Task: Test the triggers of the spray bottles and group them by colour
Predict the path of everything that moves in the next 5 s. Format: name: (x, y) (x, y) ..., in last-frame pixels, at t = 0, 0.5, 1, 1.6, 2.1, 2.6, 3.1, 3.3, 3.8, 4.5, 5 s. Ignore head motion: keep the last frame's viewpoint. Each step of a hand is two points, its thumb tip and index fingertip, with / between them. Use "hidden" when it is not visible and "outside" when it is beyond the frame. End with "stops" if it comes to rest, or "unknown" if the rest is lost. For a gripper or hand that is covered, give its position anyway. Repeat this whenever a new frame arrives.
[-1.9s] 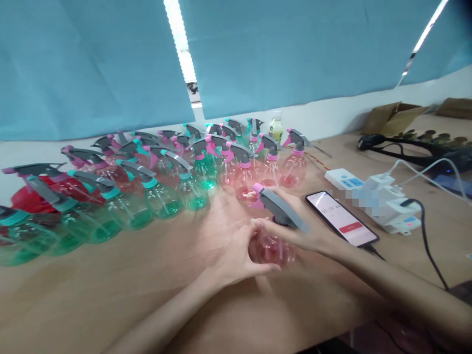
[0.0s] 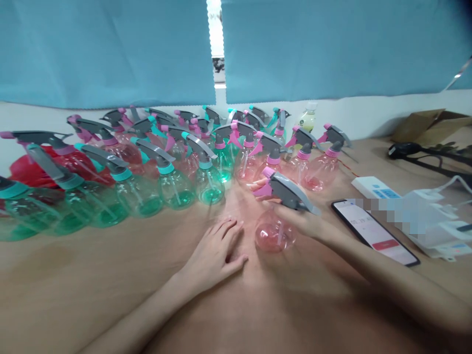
right hand: (265, 205)/(257, 193) (268, 208)/(254, 188) (269, 210)/(253, 191) (271, 210)/(262, 202) (270, 208)/(263, 201) (275, 212)/(268, 205) (279, 214)/(274, 209) (277, 215)/(257, 199) (271, 214)/(251, 185) (269, 213)/(250, 187) (267, 211)/(251, 190)

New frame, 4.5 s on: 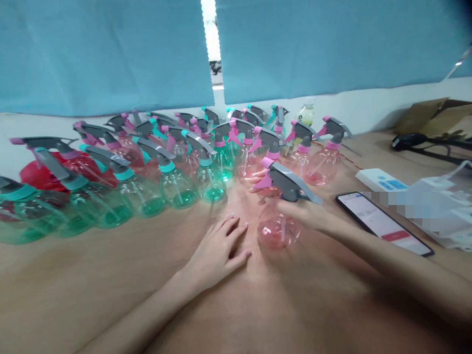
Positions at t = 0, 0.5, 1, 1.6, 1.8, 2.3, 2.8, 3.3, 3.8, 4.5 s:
right hand: (271, 204)/(251, 178) (269, 203)/(252, 182) (272, 202)/(254, 181) (270, 201)/(254, 182) (272, 201)/(256, 183) (276, 201)/(260, 190) (277, 202)/(271, 193) (279, 203)/(263, 190) (276, 202)/(255, 186) (273, 201)/(260, 193)

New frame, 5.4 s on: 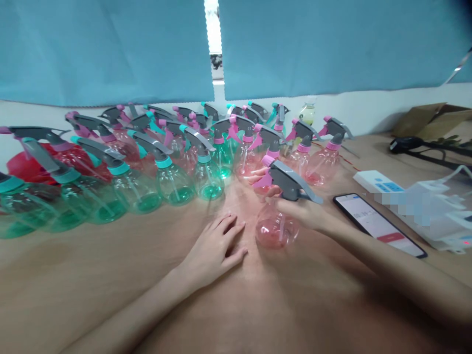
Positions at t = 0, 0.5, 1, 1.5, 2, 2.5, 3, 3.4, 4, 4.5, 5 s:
right hand: (273, 201)/(265, 195) (275, 203)/(266, 198) (278, 202)/(278, 197) (276, 205)/(257, 190) (270, 202)/(251, 188) (271, 201)/(252, 181) (271, 202)/(256, 189) (271, 201)/(257, 194) (275, 202)/(263, 195) (276, 202)/(260, 193) (273, 201)/(256, 194)

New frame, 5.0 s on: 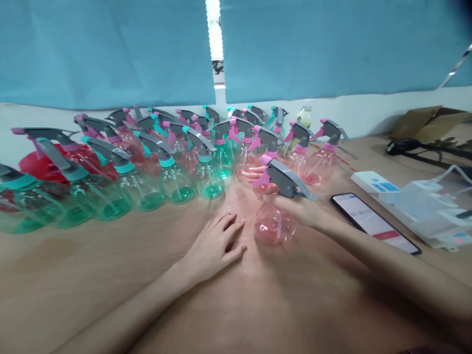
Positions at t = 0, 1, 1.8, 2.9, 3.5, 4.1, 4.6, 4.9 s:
pink spray bottle with grey head: (279, 207) (277, 210) (261, 197) (237, 169) stops
pink spray bottle with grey head: (269, 153) (269, 153) (269, 153) (269, 153) (269, 164) (288, 191) (337, 242) (358, 256)
left hand: (245, 245)/(244, 223) (245, 244)/(244, 222) (234, 249)/(237, 230) (231, 248)/(234, 229) (232, 241)/(234, 227) (255, 237)/(252, 213) (309, 271)/(296, 216) (320, 288)/(312, 227)
right hand: (270, 197)/(254, 190) (260, 192)/(264, 188) (252, 207)/(267, 192) (238, 177)/(246, 156) (265, 171)/(275, 154) (277, 199)/(285, 175) (308, 248)/(293, 205) (311, 233)/(299, 207)

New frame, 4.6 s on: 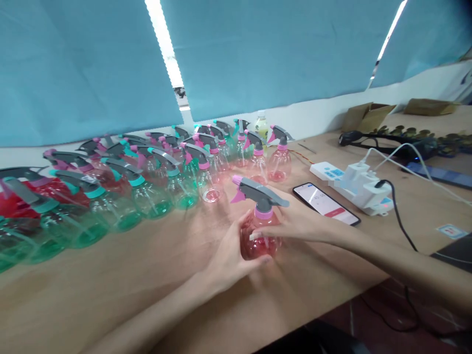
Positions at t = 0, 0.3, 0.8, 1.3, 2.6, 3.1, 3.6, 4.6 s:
pink spray bottle with grey head: (261, 224) (272, 231) (257, 214) (246, 206) hidden (231, 199) stops
left hand: (269, 257)/(254, 213) (276, 269)/(267, 219) (235, 247)/(233, 223) (225, 241)/(222, 223) stops
right hand: (251, 235)/(240, 202) (253, 223)/(245, 203) (261, 210)/(240, 191) (250, 203)/(238, 191) unknown

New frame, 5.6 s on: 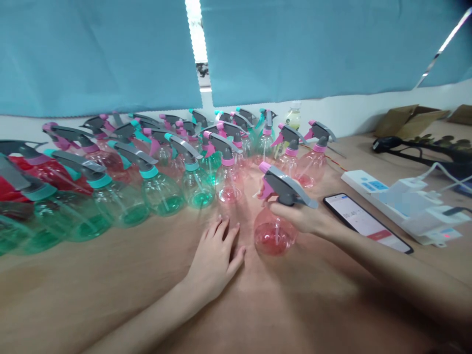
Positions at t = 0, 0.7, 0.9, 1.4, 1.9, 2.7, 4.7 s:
right hand: (271, 204)/(273, 201) (269, 206)/(249, 186) (269, 206)/(250, 193) (269, 206)/(263, 203) (267, 205)/(262, 202) (271, 207)/(259, 195) unknown

